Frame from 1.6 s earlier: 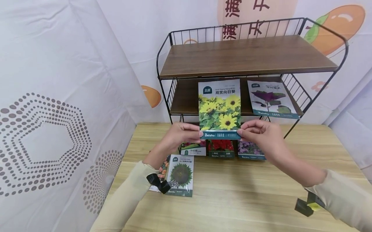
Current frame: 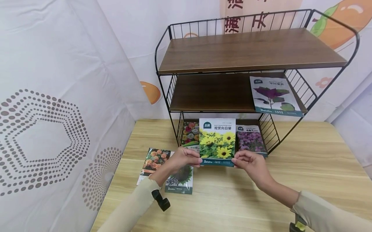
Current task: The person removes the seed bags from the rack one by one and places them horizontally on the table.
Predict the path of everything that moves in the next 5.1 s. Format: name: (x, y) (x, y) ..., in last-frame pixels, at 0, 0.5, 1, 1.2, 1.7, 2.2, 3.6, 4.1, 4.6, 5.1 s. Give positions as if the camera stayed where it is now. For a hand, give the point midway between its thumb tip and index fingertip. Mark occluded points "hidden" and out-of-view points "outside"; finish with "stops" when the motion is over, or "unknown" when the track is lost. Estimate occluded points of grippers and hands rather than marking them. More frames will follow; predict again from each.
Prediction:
yellow sunflower seed packet: (217, 142) (217, 147) (214, 154) (213, 157) (211, 166) (209, 172) stops
left hand: (205, 161) (206, 165) (204, 172) (203, 174) (201, 181) (198, 190) stops
right hand: (237, 161) (236, 165) (233, 172) (232, 175) (230, 184) (228, 191) stops

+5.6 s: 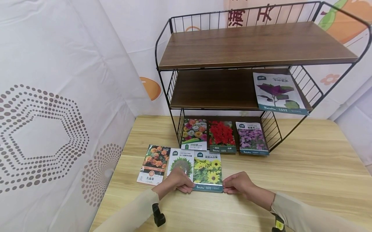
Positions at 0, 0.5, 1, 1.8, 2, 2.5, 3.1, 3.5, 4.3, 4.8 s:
purple perilla seed packet: (278, 92) (278, 92) (278, 92) (278, 92) (278, 92) (278, 92) (278, 92) (278, 94) (274, 97) (271, 98)
left hand: (197, 188) (198, 188) (199, 187) (220, 168) (228, 161) (248, 134) (259, 111) (263, 108) (261, 111) (256, 116)
right hand: (227, 186) (228, 185) (228, 183) (242, 154) (250, 145) (292, 125) (318, 112) (317, 109) (310, 117) (304, 121)

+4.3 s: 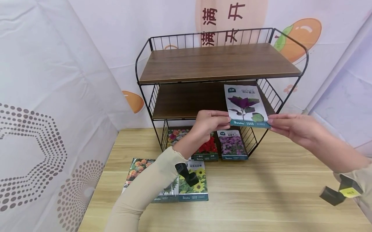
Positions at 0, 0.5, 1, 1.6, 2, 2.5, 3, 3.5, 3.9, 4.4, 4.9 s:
purple perilla seed packet: (246, 105) (243, 106) (237, 108) (230, 121) (227, 131) (223, 142) (220, 149) (219, 159) (219, 166) (218, 176) (219, 182)
left hand: (234, 117) (231, 122) (223, 129) (216, 140) (212, 149) (210, 160) (209, 167) (209, 176) (209, 182) (209, 192) (210, 198)
right hand: (274, 121) (270, 124) (263, 129) (252, 141) (246, 150) (242, 159) (240, 167) (239, 177) (239, 185) (240, 192) (241, 199)

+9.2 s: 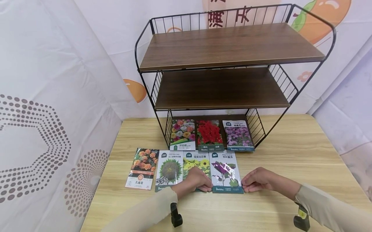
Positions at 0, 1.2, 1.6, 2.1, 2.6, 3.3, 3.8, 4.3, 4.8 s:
left hand: (216, 187) (209, 167) (194, 153) (180, 146) (176, 146) (176, 147) (173, 147) stops
right hand: (247, 186) (230, 166) (218, 155) (207, 145) (202, 142) stops

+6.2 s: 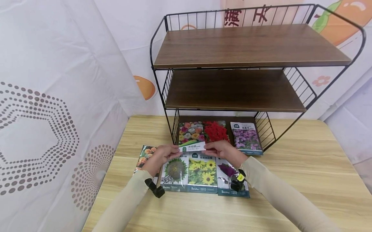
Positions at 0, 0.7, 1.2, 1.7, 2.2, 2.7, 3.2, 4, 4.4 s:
multicolored lisianthus seed packet: (192, 137) (193, 136) (197, 136) (209, 135) (223, 137) (237, 140) (247, 145) (254, 154) (255, 159)
left hand: (181, 149) (183, 150) (188, 150) (200, 151) (214, 154) (227, 159) (237, 163) (244, 174) (245, 178)
right hand: (208, 147) (210, 148) (215, 148) (227, 150) (243, 154) (259, 159) (269, 165) (277, 177) (279, 180)

